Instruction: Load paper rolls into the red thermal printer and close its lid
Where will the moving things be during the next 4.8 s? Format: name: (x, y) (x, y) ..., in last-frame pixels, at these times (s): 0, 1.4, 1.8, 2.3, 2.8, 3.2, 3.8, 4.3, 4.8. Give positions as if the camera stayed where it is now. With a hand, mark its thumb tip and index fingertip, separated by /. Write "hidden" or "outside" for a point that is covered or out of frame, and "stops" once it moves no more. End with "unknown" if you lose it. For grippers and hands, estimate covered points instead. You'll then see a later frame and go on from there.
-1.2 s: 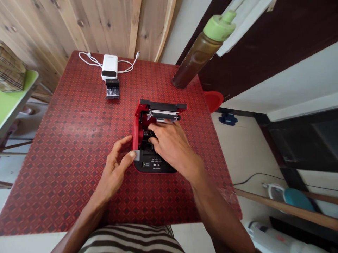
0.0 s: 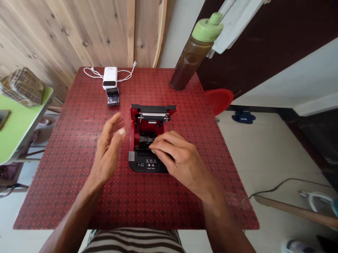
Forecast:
black paper roll with white ends: (147, 141) hidden hidden hidden (147, 140) (147, 140) (147, 137) (198, 134) (172, 139)
left hand: (123, 129)/(121, 116) (131, 143)/(131, 134) (133, 153)/(131, 137) (133, 153)/(131, 138) (133, 153)/(132, 137) (134, 154)/(131, 137) (135, 154)/(132, 138) (131, 153)/(130, 138) (131, 153)/(130, 138)
right hand: (153, 147)/(149, 151) (164, 162)/(162, 144) (166, 166)/(174, 147) (166, 167)/(177, 146) (166, 165)/(178, 144) (153, 140)/(145, 140) (146, 137)/(142, 136) (191, 132)/(199, 131) (166, 140)/(167, 136)

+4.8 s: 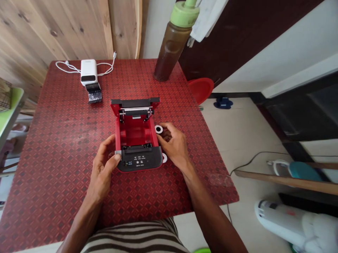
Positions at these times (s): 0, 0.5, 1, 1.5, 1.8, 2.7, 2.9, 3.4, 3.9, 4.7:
black paper roll with white ends: (164, 158) (164, 158) (186, 159) (133, 142) (131, 138) (130, 138) (131, 137) (130, 137) (129, 137) (132, 138)
left hand: (118, 152)/(116, 136) (117, 152)/(116, 136) (117, 152)/(116, 136) (120, 152)/(118, 136) (120, 152)/(118, 136) (121, 152)/(118, 137) (121, 151)/(118, 137) (121, 151)/(119, 137) (121, 151)/(118, 137) (107, 98)/(118, 104)
right hand: (153, 134)/(155, 129) (165, 160)/(163, 148) (176, 163)/(175, 154) (141, 143)/(135, 143) (138, 138)/(135, 139) (139, 140)/(136, 146) (137, 140)/(138, 147) (134, 144)/(140, 154) (134, 139)/(136, 149) (133, 153)/(133, 160)

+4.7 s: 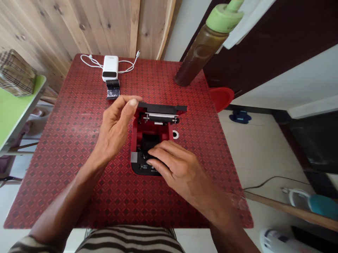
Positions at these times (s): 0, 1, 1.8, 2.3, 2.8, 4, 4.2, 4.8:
black and red thermal printer lid: (160, 112) (155, 132) (159, 110) stops
black paper roll with white ends: (151, 141) hidden hidden (152, 141) (153, 133) (171, 142) (201, 155) (178, 162)
left hand: (137, 97)/(143, 104) (142, 144)/(137, 129) (136, 151)/(134, 136) (137, 151)/(134, 136) (134, 152)/(133, 136) (135, 152)/(133, 138) (132, 152)/(132, 137) (130, 151)/(131, 137)
right hand: (149, 157)/(148, 163) (164, 158)/(161, 145) (168, 173)/(174, 152) (167, 173)/(169, 153) (173, 134)/(162, 127) (167, 144)/(169, 141) (192, 155)/(194, 150) (176, 168)/(172, 157)

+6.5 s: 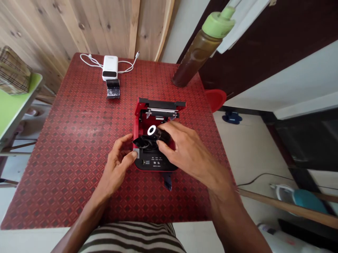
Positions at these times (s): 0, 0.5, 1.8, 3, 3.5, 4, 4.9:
black and red thermal printer lid: (161, 109) (161, 109) (161, 109) (157, 129) (157, 128) (159, 109) (159, 109)
black paper roll with white ends: (158, 134) (168, 131) (151, 137) stops
left hand: (137, 149)/(134, 136) (137, 148)/(135, 136) (137, 148)/(135, 136) (144, 140)/(133, 123) (145, 141)/(138, 125) (139, 147)/(135, 130) (137, 150)/(134, 132)
right hand: (161, 138)/(155, 136) (172, 139)/(161, 132) (157, 135)/(145, 137) (161, 157)/(156, 155) (161, 153)/(164, 140) (175, 154)/(182, 134) (174, 158)/(182, 137)

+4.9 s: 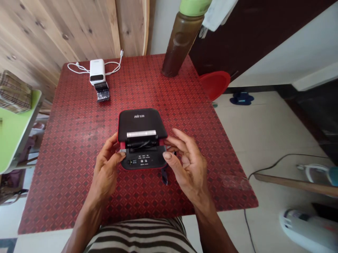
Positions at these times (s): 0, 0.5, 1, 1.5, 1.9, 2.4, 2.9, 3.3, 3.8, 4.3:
black paper roll with white ends: (140, 134) (140, 134) (137, 134) (136, 131) (138, 135) (202, 104) (166, 125) stops
black paper roll with white ends: hidden hidden hidden hidden hidden (171, 152) (171, 152) (171, 152) (172, 152) (150, 133)
right hand: (162, 152)/(170, 130) (155, 137)/(145, 137) (139, 127)/(132, 128) (139, 129)/(134, 128) (140, 134)/(135, 134) (192, 105)/(201, 104) (163, 130)/(163, 124) (176, 142)/(173, 134) (170, 155)/(166, 149) (154, 140)/(148, 135)

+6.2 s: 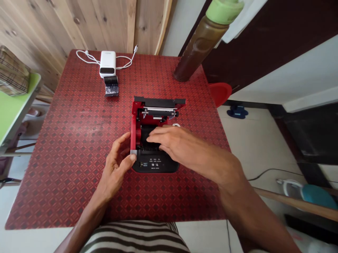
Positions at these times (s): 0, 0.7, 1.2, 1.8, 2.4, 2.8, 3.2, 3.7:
black and red thermal printer lid: (159, 107) (159, 107) (159, 114) (154, 129) stops
left hand: (136, 152)/(133, 134) (135, 150)/(133, 135) (129, 99)/(141, 105) (139, 139)/(133, 123) (136, 140)/(132, 127) (134, 151)/(131, 132) stops
right hand: (159, 139)/(148, 149) (159, 142)/(152, 151) (164, 149)/(156, 153) (167, 155)/(158, 156) (167, 160)/(167, 146) (170, 168)/(178, 148) stops

